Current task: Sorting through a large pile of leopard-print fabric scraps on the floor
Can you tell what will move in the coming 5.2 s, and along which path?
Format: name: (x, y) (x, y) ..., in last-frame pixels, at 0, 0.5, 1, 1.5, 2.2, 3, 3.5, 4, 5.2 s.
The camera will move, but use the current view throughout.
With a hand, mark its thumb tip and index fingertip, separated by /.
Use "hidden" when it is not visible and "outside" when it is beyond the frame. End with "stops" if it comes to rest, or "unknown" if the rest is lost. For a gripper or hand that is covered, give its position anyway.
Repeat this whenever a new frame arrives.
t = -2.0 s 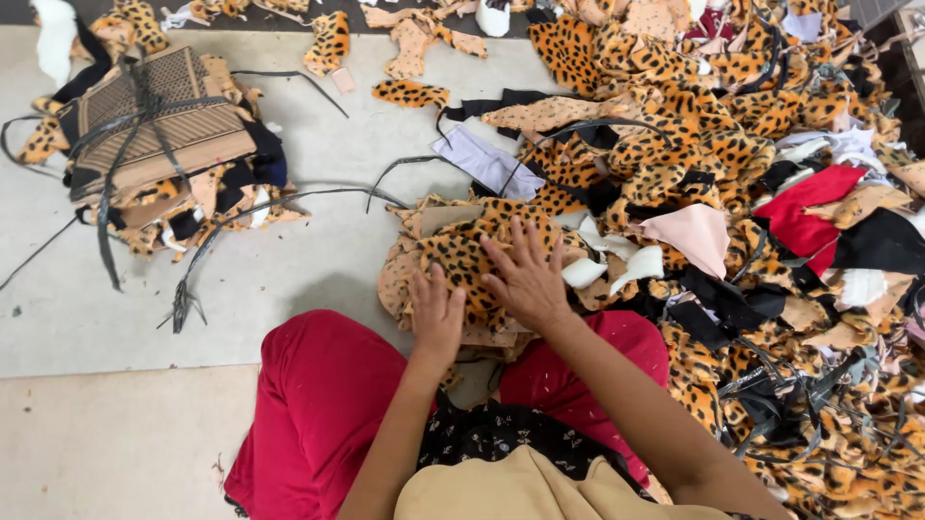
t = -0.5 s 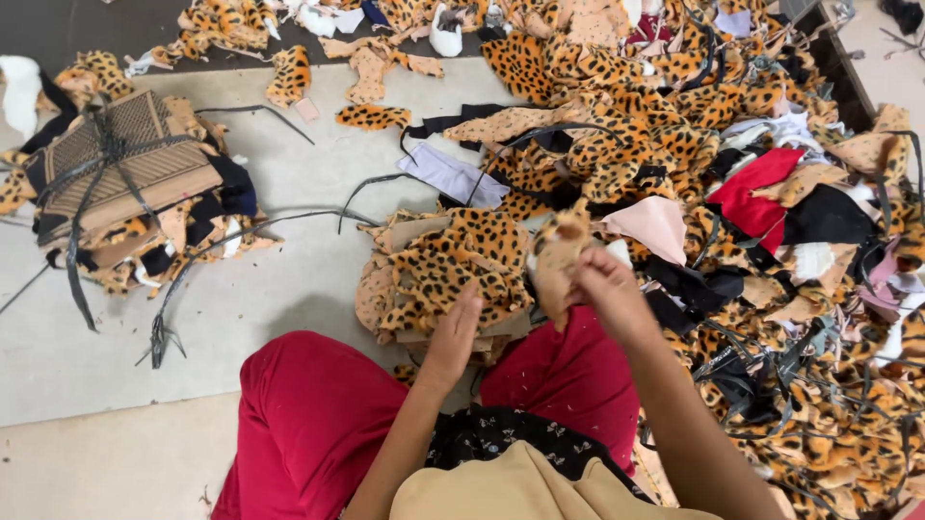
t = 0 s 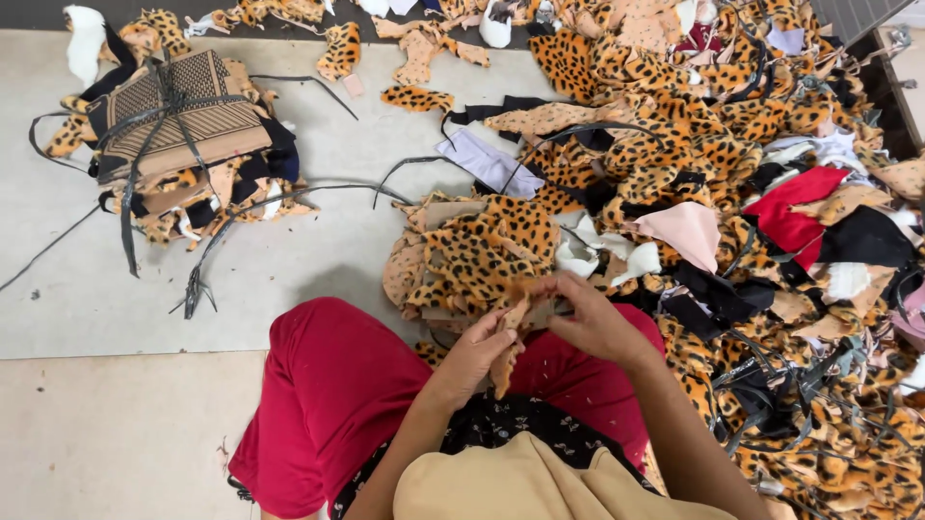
narrow leopard-print fabric scrap: (512, 329) (492, 316) (467, 271) (456, 263) (446, 251) stops
left hand: (516, 333)/(520, 311) (487, 307)/(501, 301) (460, 308)/(469, 302) (460, 323)/(466, 316) (453, 314)/(447, 298) (479, 313)/(454, 284) (538, 305)/(519, 271) (556, 296)/(546, 263) (649, 300)/(634, 269)
right hand: (548, 319)/(535, 293) (512, 267)/(485, 329) (458, 221)/(471, 220) (449, 210)/(456, 195) (443, 287)/(441, 246) (489, 256)/(491, 217) (622, 229)/(635, 229) (636, 178)/(643, 197) (727, 284)/(734, 262)

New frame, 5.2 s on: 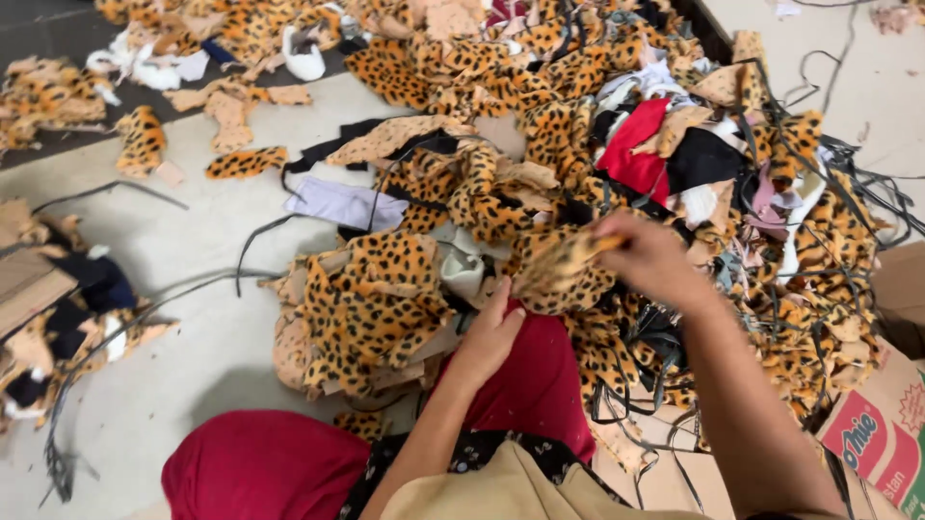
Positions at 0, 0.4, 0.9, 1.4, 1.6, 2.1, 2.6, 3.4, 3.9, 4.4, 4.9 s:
oblong leopard-print fabric scrap: (561, 266) (537, 336) (392, 318) (303, 273) (347, 272) (360, 266) stops
small tan-backed leopard-print scrap: hidden hidden hidden hidden hidden (525, 183) (525, 183) (525, 183) (517, 198) (439, 398) (403, 402)
left hand: (525, 310)/(509, 278) (485, 334)/(496, 296) (353, 383)/(360, 347) (262, 360)/(254, 345) (286, 337)/(269, 321) (350, 301)/(323, 282) (359, 305)/(329, 289) (379, 300)/(350, 282) (387, 302)/(363, 279) (385, 386)/(408, 376) (378, 406)/(381, 395)
right hand: (593, 265)/(591, 242) (553, 351)/(543, 342) (386, 319)/(378, 301) (320, 267)/(322, 244) (382, 269)/(381, 252) (352, 314)/(344, 278) (361, 316)/(350, 280) (470, 217)/(481, 215) (510, 204)/(507, 190) (422, 404)/(415, 368) (434, 407)/(405, 385)

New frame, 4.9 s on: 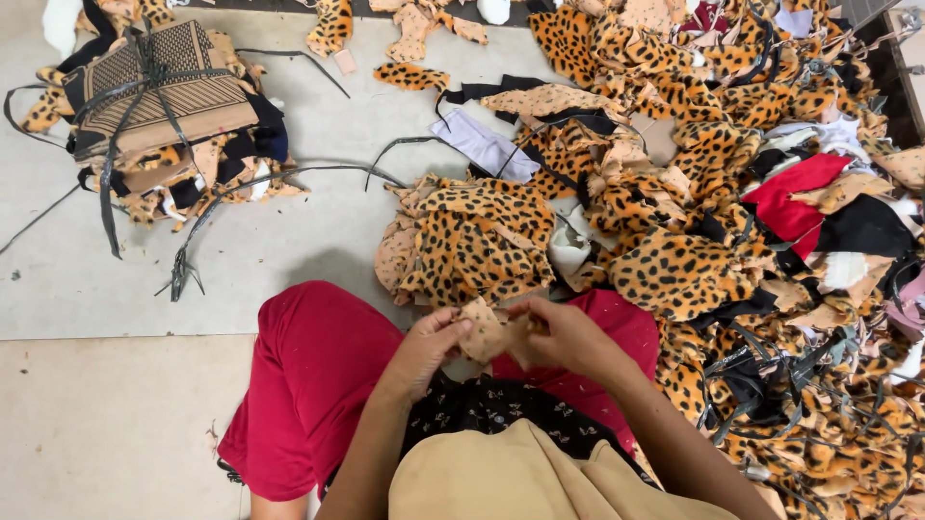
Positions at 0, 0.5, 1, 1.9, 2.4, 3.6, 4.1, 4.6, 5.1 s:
small tan-backed leopard-print scrap: (491, 331) (427, 236) (423, 196) (440, 218) (436, 232) hidden hidden hidden hidden
wide leopard-print fabric scrap: (675, 273) (675, 273) (675, 273) (675, 273) (675, 273) (669, 273) (634, 283) (582, 299) (504, 300)
left hand: (474, 324)/(477, 317) (422, 236)/(428, 223) (409, 232)/(415, 221) (435, 266)/(440, 254) (458, 293)/(439, 258) (580, 298)/(567, 261) (576, 313)/(568, 281) (560, 319)/(552, 287) (456, 300)/(475, 288)
right hand: (526, 344)/(506, 315) (450, 229)/(438, 255) (432, 173)/(434, 151) (456, 188)/(447, 189) (434, 245)/(423, 223) (726, 257)/(720, 268) (685, 285)/(692, 284) (663, 273)/(630, 268) (551, 262)/(538, 259)

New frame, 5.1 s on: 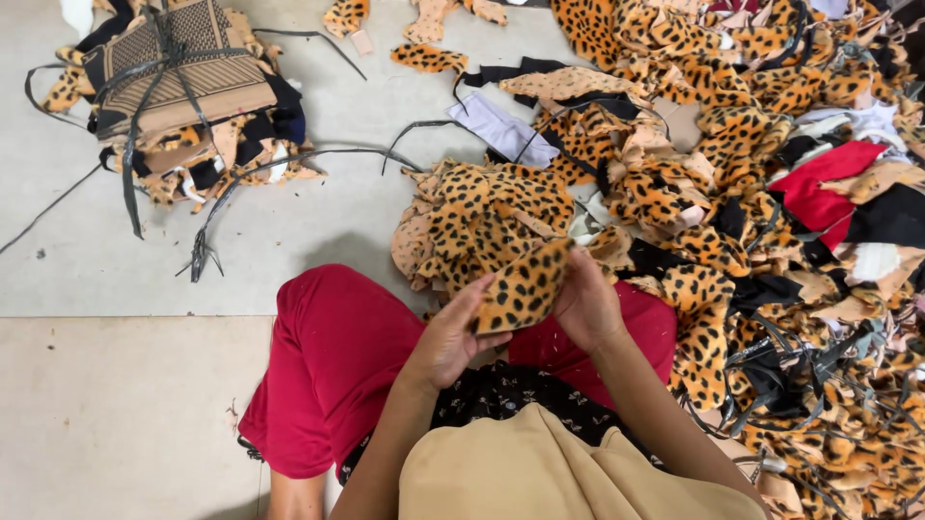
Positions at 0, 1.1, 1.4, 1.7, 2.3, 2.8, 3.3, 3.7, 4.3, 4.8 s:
wide leopard-print fabric scrap: (520, 289) (542, 366) (512, 329) (468, 248) (462, 250) (479, 255) (486, 250) stops
tapered leopard-print fabric scrap: (611, 250) (611, 250) (611, 250) (611, 250) (611, 250) (611, 250) (611, 250) (611, 250) (611, 250) (573, 276)
left hand: (473, 289)/(491, 277) (513, 354)/(521, 334) (469, 314)/(470, 288) (433, 260)/(428, 236) (419, 277)/(409, 252) (440, 277)/(423, 248) (476, 292)/(453, 254) (478, 283)/(454, 247) (493, 286)/(472, 251) (568, 298)/(567, 279)
right hand: (569, 251)/(556, 248) (555, 339)/(539, 308) (548, 336)/(537, 315) (503, 254)/(504, 235) (494, 250)/(479, 217) (516, 242)/(512, 226) (482, 269)/(479, 237) (595, 234)/(584, 218) (602, 241)/(601, 229) (562, 338)/(568, 320)

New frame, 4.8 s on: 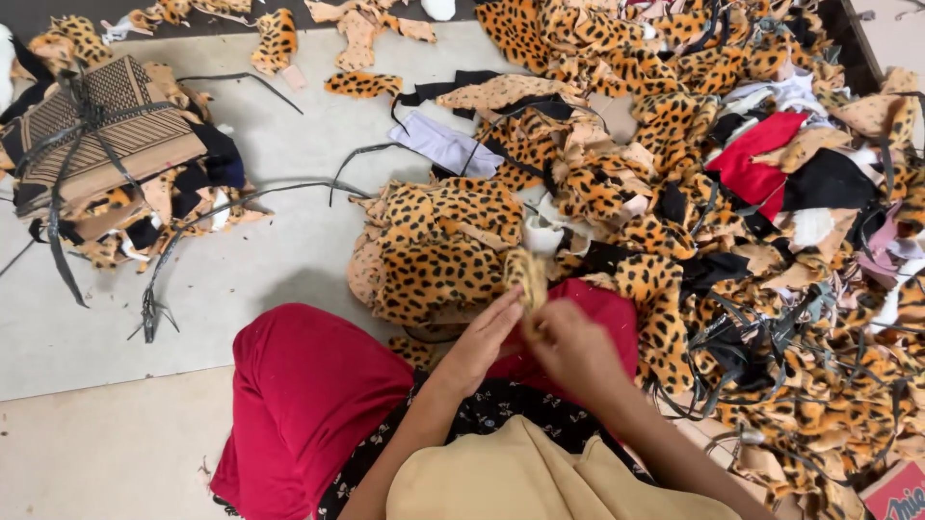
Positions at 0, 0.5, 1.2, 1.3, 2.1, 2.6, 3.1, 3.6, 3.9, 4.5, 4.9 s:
tapered leopard-print fabric scrap: (526, 282) (543, 366) (544, 351) (535, 371) (522, 280) (498, 255) (490, 244) stops
curved leopard-print fabric scrap: (656, 305) (656, 305) (656, 305) (656, 305) (656, 305) (656, 305) (656, 305) (656, 305) (656, 305) (657, 285) (577, 317)
left hand: (522, 306)/(523, 285) (532, 372)/(547, 316) (516, 366)/(536, 313) (518, 370)/(542, 325) (485, 298)/(487, 262) (470, 282)/(464, 250) (438, 270)/(428, 244) (475, 289)/(447, 263) (520, 297)/(496, 264) (549, 304)/(539, 280) (536, 317)/(543, 288)
right hand: (526, 345)/(529, 326) (513, 277)/(512, 317) (554, 318)/(543, 327) (552, 314)/(526, 327) (534, 270)/(535, 257) (504, 215)/(493, 197) (456, 261)/(462, 222) (448, 265)/(449, 231) (574, 259)/(579, 230) (701, 278)/(698, 274) (633, 293)/(623, 287)

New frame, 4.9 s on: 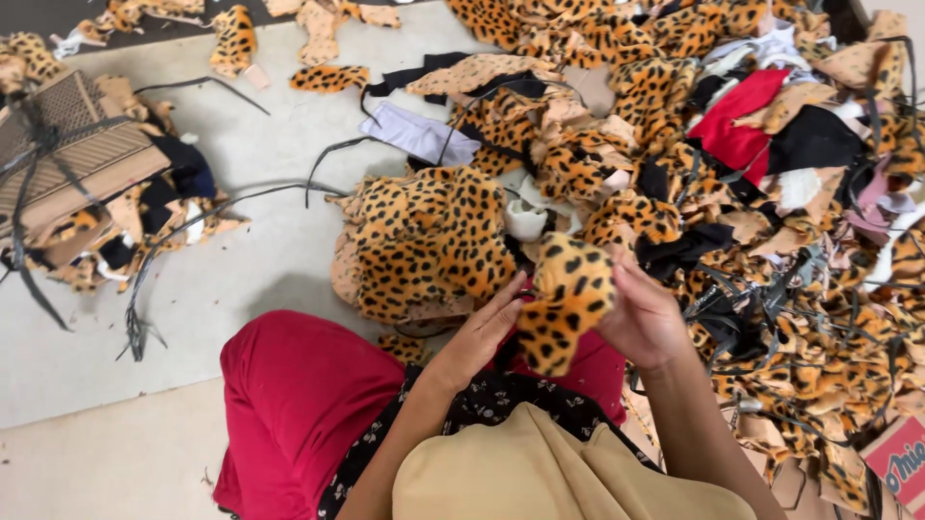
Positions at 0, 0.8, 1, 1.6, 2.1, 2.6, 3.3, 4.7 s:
curved leopard-print fabric scrap: (564, 300) (565, 306) (586, 279) (504, 307) (380, 225) (418, 271) (411, 266) (413, 248)
left hand: (520, 304)/(527, 274) (561, 339)/(574, 318) (541, 353)/(555, 343) (529, 351)/(534, 316) (417, 270)/(427, 267) (420, 304)/(425, 306) (428, 306)/(415, 295) (440, 311)/(448, 286)
right hand: (618, 271)/(608, 266) (589, 280)/(587, 230) (613, 264)/(623, 209) (546, 279)/(552, 252) (418, 201)/(417, 171) (476, 265)/(475, 249) (428, 225)/(415, 225) (482, 288)/(473, 274)

